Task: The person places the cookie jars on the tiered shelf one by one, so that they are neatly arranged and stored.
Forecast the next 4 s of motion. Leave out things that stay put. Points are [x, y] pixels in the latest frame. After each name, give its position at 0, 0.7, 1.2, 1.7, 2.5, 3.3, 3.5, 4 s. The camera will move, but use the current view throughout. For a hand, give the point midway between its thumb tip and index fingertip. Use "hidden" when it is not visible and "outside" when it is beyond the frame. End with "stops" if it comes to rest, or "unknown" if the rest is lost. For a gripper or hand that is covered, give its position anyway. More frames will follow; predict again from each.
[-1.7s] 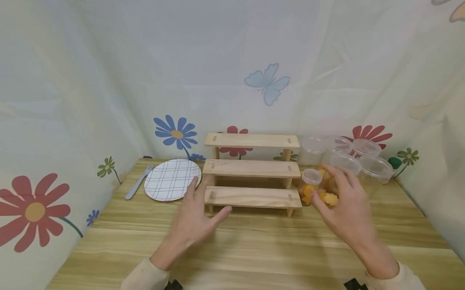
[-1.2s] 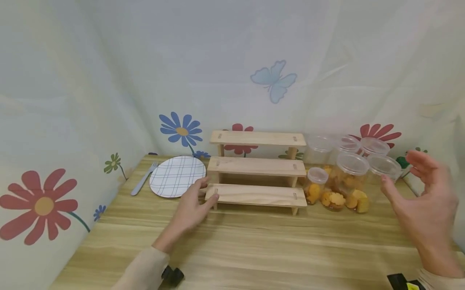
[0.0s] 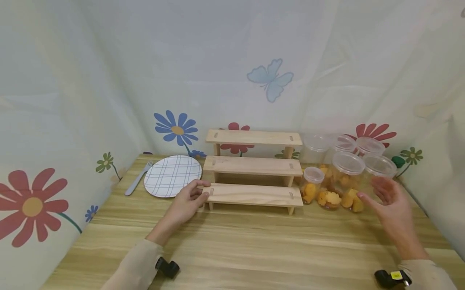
tall clear jar with round yellow cookies: [365, 184] [367, 185] [368, 185] [383, 174] [385, 133] [283, 108] [269, 105] [239, 103]
right hand: [358, 183] [353, 187] [355, 188] [369, 178] [365, 145] [274, 115] [261, 114] [234, 111]

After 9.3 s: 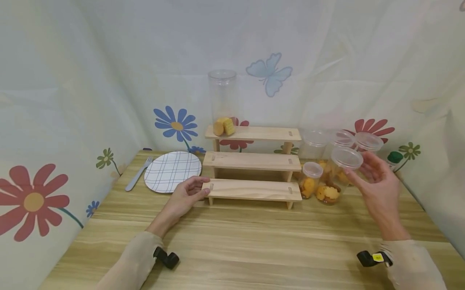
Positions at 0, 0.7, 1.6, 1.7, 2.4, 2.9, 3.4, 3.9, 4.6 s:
tall clear jar with flower-shaped and brown cookies: [338, 176] [338, 176] [340, 175] [343, 172] [358, 153] [333, 129] [301, 114] [276, 109] [260, 109]
right hand: [347, 161] [330, 172] [331, 175] [334, 174] [345, 153] [321, 128] [292, 113] [270, 108] [255, 110]

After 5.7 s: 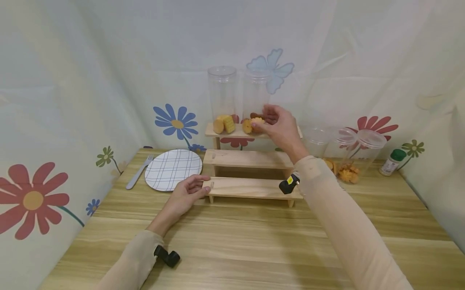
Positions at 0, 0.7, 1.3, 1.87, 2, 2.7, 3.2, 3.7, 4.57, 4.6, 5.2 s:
small clear jar with orange cookies: [311, 178] [311, 178] [311, 178] [311, 178] [311, 178] [311, 179] [311, 179] [312, 179] [320, 168] [321, 167] [316, 139]
right hand: [253, 115] [265, 110] [300, 118] [323, 144] [323, 150] [309, 170] [304, 174] [302, 177] [312, 168] [312, 167] [305, 138]

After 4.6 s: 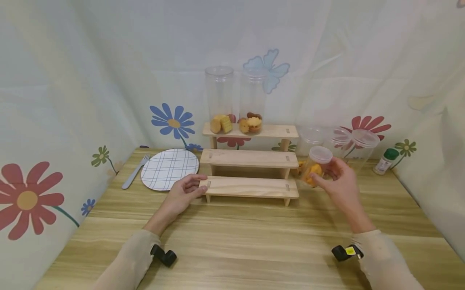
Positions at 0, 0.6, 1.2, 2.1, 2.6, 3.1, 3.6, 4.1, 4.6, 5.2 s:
small clear jar with orange cookies: [316, 166] [311, 139] [290, 118] [285, 116] stops
right hand: [308, 166] [301, 137] [281, 117] [276, 115] [284, 110] [295, 117] [315, 126] [342, 129] [372, 130] [365, 143]

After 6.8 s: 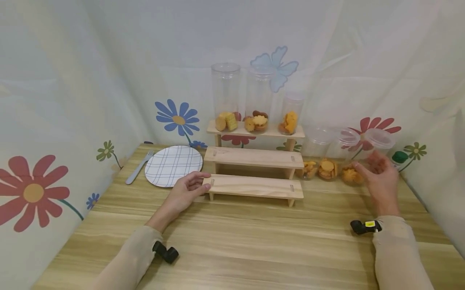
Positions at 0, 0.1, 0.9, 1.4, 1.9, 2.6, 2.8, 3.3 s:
tall clear jar with golden flower-shaped cookies: [365, 156] [368, 155] [397, 133] [374, 128] [298, 128] [230, 128] [224, 132] [221, 134]
right hand: [356, 157] [359, 155] [377, 133] [348, 134] [288, 130] [226, 130] [219, 132] [217, 135]

